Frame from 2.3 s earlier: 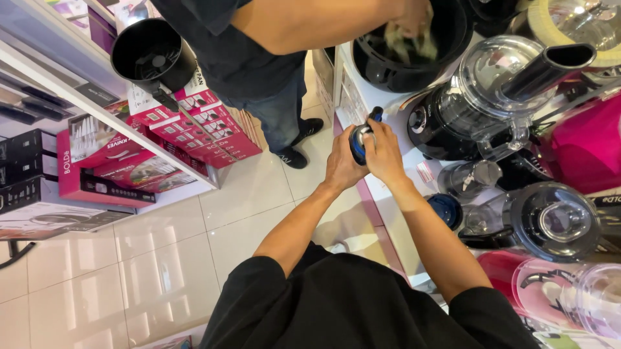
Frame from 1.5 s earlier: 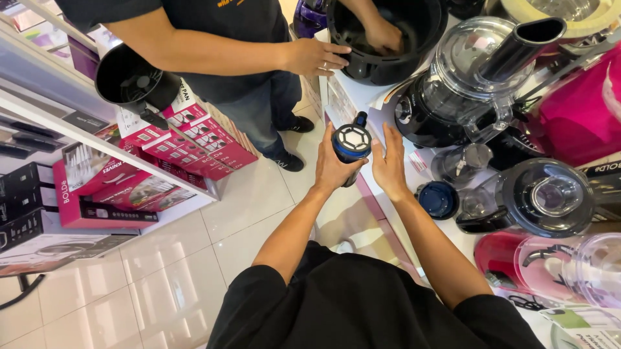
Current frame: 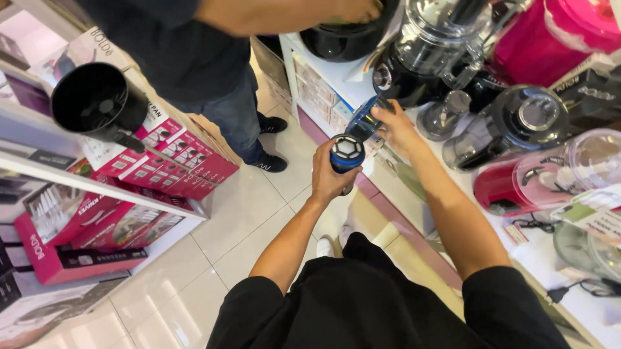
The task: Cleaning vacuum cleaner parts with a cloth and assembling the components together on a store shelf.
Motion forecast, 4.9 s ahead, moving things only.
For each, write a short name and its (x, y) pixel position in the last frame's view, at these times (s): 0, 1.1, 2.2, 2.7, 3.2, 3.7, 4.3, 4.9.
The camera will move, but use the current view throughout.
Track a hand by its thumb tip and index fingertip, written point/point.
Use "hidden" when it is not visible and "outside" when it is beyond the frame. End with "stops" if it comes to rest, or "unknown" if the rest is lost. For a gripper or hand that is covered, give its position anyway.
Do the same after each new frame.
clear vacuum dust canister: (346, 158) (354, 127) (355, 148) (348, 139) (343, 120) (345, 125) (355, 130) (346, 134)
blue scalloped canister lid: (368, 118) (360, 97) (353, 95) (353, 86) (349, 86) (351, 92) (351, 98) (335, 98)
left hand: (362, 172)/(336, 140) (378, 127)/(326, 102) (352, 122)/(332, 101) (362, 121)/(324, 94) (371, 108)/(311, 90) (372, 114)/(311, 95) (380, 116)/(320, 99) (363, 111)/(301, 101)
right hand: (369, 108)/(377, 103) (355, 103)/(360, 70) (341, 110)/(317, 86) (337, 100)/(319, 76) (317, 92)/(334, 63) (306, 91)/(339, 60) (310, 92)/(326, 82) (320, 117)/(296, 91)

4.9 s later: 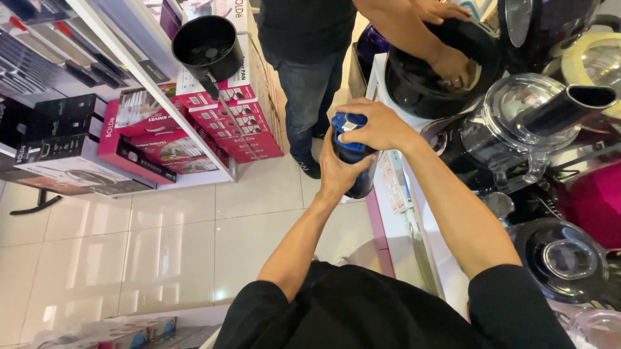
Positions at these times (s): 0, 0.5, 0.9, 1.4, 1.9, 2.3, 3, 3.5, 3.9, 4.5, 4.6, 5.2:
clear vacuum dust canister: (356, 169) (326, 163) (348, 113) (362, 110) (279, 154) (109, 176) outside outside outside outside outside outside
blue scalloped canister lid: (352, 131) (346, 123) (375, 106) (380, 120) (272, 138) (120, 196) outside outside outside outside outside outside
left hand: (379, 157)/(335, 121) (343, 141)/(332, 126) (350, 105)/(340, 89) (370, 120)/(355, 96) (249, 138)/(249, 128) (139, 193)/(124, 189) outside outside outside outside outside outside
right hand: (340, 142)/(334, 111) (363, 166)/(354, 155) (350, 150)/(361, 153) (361, 147)/(371, 149) (276, 169)/(280, 165) (143, 219)/(142, 204) outside outside outside outside outside outside

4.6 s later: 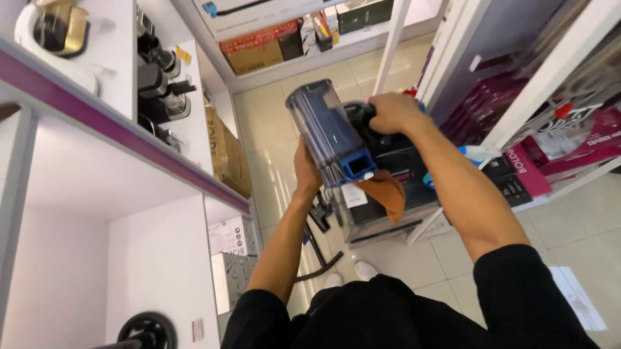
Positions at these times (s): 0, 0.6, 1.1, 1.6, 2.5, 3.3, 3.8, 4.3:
clear vacuum dust canister: (321, 124) (219, 151) (238, 177) (253, 182) (259, 187) (252, 189) (254, 205) (239, 200)
blue scalloped canister lid: (347, 169) (259, 184) (268, 215) (273, 220) (277, 224) (271, 228) (276, 238) hidden
black and blue vacuum motor body: (380, 128) (336, 159) (325, 167) (306, 167) (313, 175) (297, 168) (297, 178) (350, 163)
left hand: (317, 147)/(308, 136) (225, 171)/(207, 174) (244, 199)/(224, 190) (247, 210)/(238, 192) (249, 221)/(250, 204) (255, 223)/(251, 203) (251, 208)/(256, 212) (259, 224)/(231, 199)
right hand: (376, 123)/(371, 116) (337, 148)/(334, 143) (326, 171)/(327, 168) (306, 168)/(309, 169) (311, 163)/(316, 169) (296, 169)/(303, 171) (297, 181)/(302, 181) (393, 166)/(393, 170)

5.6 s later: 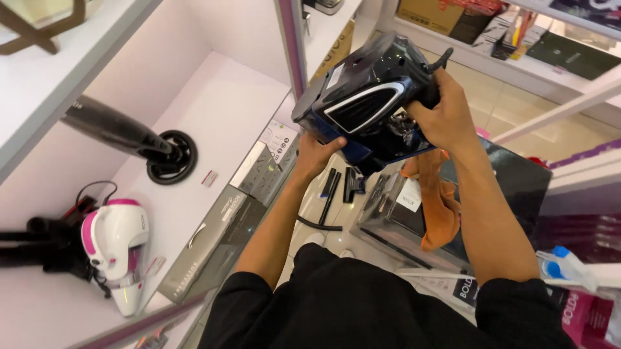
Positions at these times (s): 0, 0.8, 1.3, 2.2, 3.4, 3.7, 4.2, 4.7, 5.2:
clear vacuum dust canister: (318, 116) (241, 110) (223, 94) (217, 102) (220, 106) (228, 108) (231, 120) (225, 119) (219, 105)
blue scalloped canister lid: (357, 155) hidden hidden (239, 123) hidden hidden hidden (210, 104) (204, 83)
black and blue vacuum motor body: (378, 99) (299, 77) (264, 63) (246, 81) (251, 83) (260, 99) (256, 101) (250, 105) (245, 88)
bundled black power cord: hidden (336, 129) (289, 95) (286, 115) (289, 130) (285, 137) (288, 135) (293, 132) (285, 134)
left hand: (350, 139)/(330, 125) (280, 133)/(237, 116) (253, 112)/(226, 108) (240, 113)/(218, 115) (240, 119)/(213, 113) (246, 126)/(214, 119) (220, 127)/(219, 121) (220, 123)/(214, 124) (227, 122)/(214, 112)
right hand: (408, 101)/(412, 86) (334, 85)/(329, 72) (290, 68)/(286, 45) (262, 85)/(257, 74) (264, 100)/(255, 90) (279, 100)/(255, 99) (268, 92)/(263, 98) (264, 87)/(266, 84) (253, 82)/(247, 72)

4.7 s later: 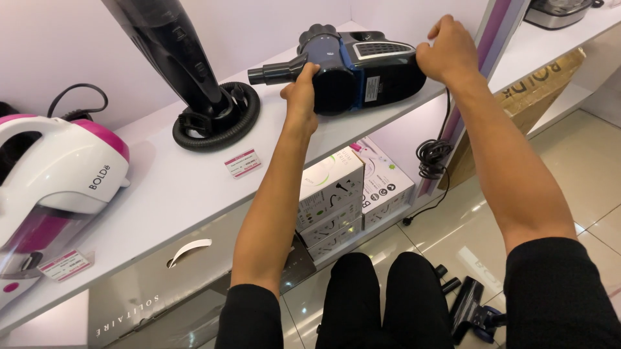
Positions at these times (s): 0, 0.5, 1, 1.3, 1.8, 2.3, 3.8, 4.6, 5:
clear vacuum dust canister: (330, 76) (332, 52) (326, 60) (319, 62) (322, 64) (325, 62) (329, 19) (327, 11) (332, 26)
blue scalloped canister lid: (318, 39) (326, 4) hidden hidden hidden (317, 1) outside outside outside
black and blue vacuum motor body: (384, 70) (386, 47) (373, 52) (373, 56) (376, 57) (381, 39) outside outside outside
bundled black power cord: (433, 157) (416, 158) (429, 138) (430, 142) (430, 137) (443, 152) (404, 37) (440, 3) (413, 16)
left hand: (317, 65)/(308, 79) (331, 79)/(319, 65) (331, 88)/(301, 68) (330, 88)/(303, 73) (331, 86)/(305, 70) (345, 98)/(301, 77) (422, 28)/outside outside (361, 6)/outside
right hand: (425, 47)/(429, 47) (409, 34)/(405, 16) (393, 28)/(397, 2) (396, 30)/(397, 19) (442, 168)/(463, 149) (456, 168)/(474, 153) (451, 47)/(451, 44) outside (404, 11)/(427, 26)

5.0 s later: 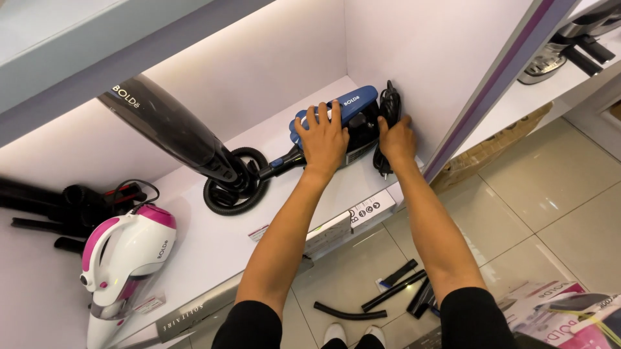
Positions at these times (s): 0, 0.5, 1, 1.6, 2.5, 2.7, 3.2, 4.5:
clear vacuum dust canister: (321, 165) (325, 169) (342, 171) (341, 163) (320, 147) (320, 142) (317, 141) (331, 151)
blue scalloped canister lid: (305, 127) (320, 128) (319, 134) (332, 119) (310, 108) (307, 104) (306, 104) (317, 112)
black and blue vacuum motor body: (356, 116) (349, 114) (346, 105) (346, 104) (333, 95) (331, 87) (330, 85) (353, 99)
bundled black power cord: (388, 121) (376, 109) (368, 103) (368, 110) (358, 102) (356, 97) (359, 105) (359, 105)
left hand: (344, 131)/(334, 104) (350, 140)/(329, 104) (357, 128)/(329, 106) (348, 118)/(327, 99) (326, 120)/(301, 94) (324, 116)/(299, 89) (325, 115)/(299, 88) (432, 308)/(449, 312)
right hand: (381, 118)/(401, 124) (371, 128)/(392, 112) (371, 129)/(377, 123) (358, 152)/(377, 119) (354, 142)/(370, 118) (352, 138)/(362, 120) (355, 147)/(367, 124) (434, 315)/(439, 293)

